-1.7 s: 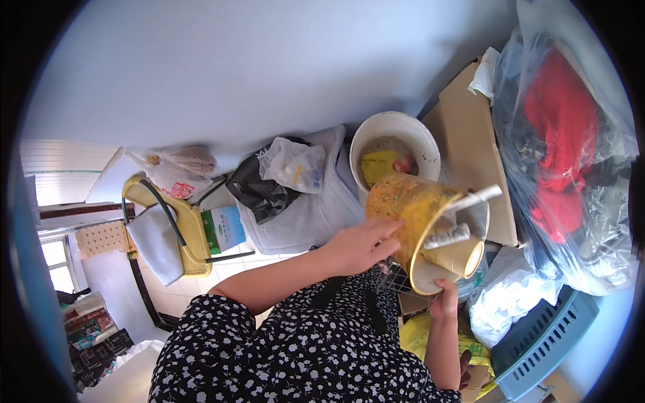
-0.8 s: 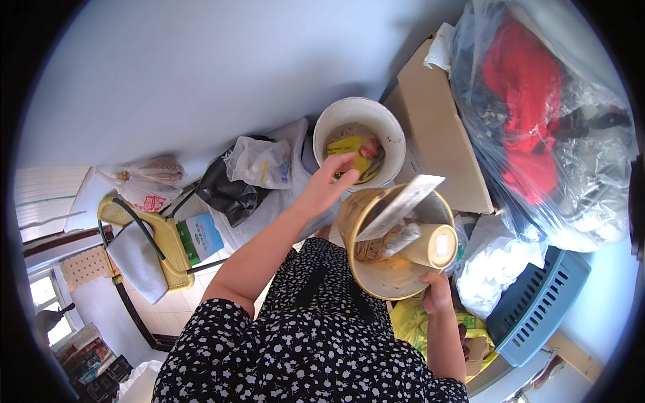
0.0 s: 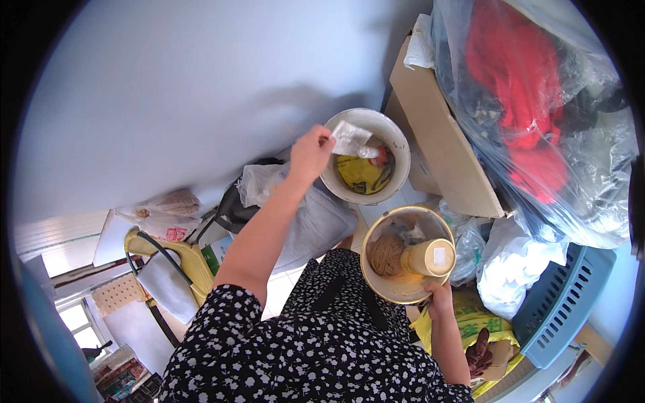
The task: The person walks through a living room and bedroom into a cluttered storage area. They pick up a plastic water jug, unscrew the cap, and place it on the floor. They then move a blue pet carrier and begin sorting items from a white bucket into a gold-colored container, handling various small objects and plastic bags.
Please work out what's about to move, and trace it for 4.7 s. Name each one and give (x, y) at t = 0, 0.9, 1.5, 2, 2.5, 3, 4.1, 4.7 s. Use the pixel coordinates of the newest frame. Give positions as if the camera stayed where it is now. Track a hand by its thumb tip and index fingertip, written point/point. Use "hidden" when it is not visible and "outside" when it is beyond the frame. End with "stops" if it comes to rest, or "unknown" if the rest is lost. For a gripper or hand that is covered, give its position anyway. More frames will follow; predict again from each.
stained yellow bucket: (407, 255) (390, 239) (403, 240) (401, 245) (400, 251) (398, 248) (378, 255) (394, 240)
white-stained putty knife: (353, 142) (350, 182) stops
cream cylindrical canister: (428, 258) (424, 244) (366, 176) (360, 164) (349, 147) (347, 156) (340, 161) (340, 161)
metal scraper with teal handle: (411, 233) (421, 226) (427, 222) (425, 227) (423, 232) (422, 233) (403, 232) (373, 170)
ball of brown twine: (386, 255) (387, 248) (387, 244) (384, 249) (384, 253) (379, 250) (373, 260) (382, 248)
left hand: (331, 140)/(327, 135) (410, 262)/(438, 232) (334, 176)/(322, 139) (340, 165)/(320, 127) (350, 160)/(338, 130) (343, 171)/(344, 144) (388, 240)/(389, 236) (361, 150)/(355, 145)
right hand: (428, 288)/(434, 266) (412, 273)/(426, 258) (419, 274)/(430, 261) (419, 279)/(430, 265) (416, 284)/(427, 271) (409, 284)/(420, 270) (404, 277)/(419, 260) (413, 270)/(425, 256)

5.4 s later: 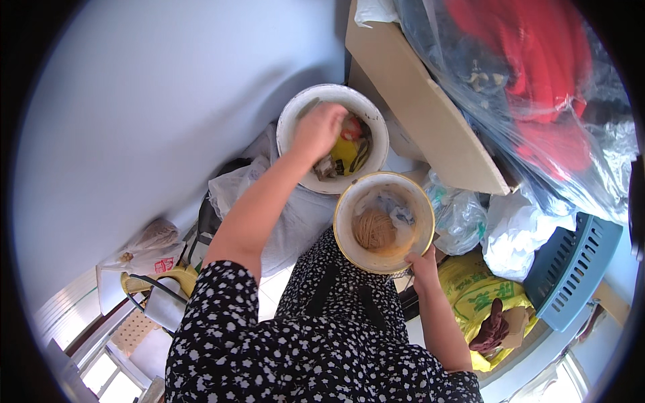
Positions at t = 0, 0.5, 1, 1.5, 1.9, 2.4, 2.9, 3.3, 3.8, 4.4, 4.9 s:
stained yellow bucket: (384, 223) (373, 235) (379, 228) (393, 235) (380, 246) (319, 247) (267, 241) (265, 262) (330, 249) (378, 234) (387, 228)
ball of brown twine: (374, 229) (374, 239) (375, 200) (340, 128) (338, 141) stops
metal wire rack: hidden (435, 221) (438, 220) (441, 220) (443, 219) (436, 257) (374, 157) (355, 126) (344, 129) stops
left hand: (338, 116)/(342, 111) (368, 246)/(393, 230) (358, 201)/(359, 197) (331, 132)/(329, 128) (359, 210)/(360, 189) (273, 248)/(280, 236) (233, 270)/(236, 257) (235, 291)/(239, 280) (290, 262)/(290, 244) (237, 195)/(218, 195) (215, 201)/(223, 206)
right hand: (407, 257)/(419, 238) (406, 259)/(420, 239) (406, 251)/(417, 236) (419, 265)/(429, 247) (418, 268)/(428, 245) (443, 269)/(442, 259) (400, 178)/(391, 166) (368, 140)/(370, 133) (383, 216)/(379, 194) (417, 248)/(414, 226) (426, 248)/(424, 225)

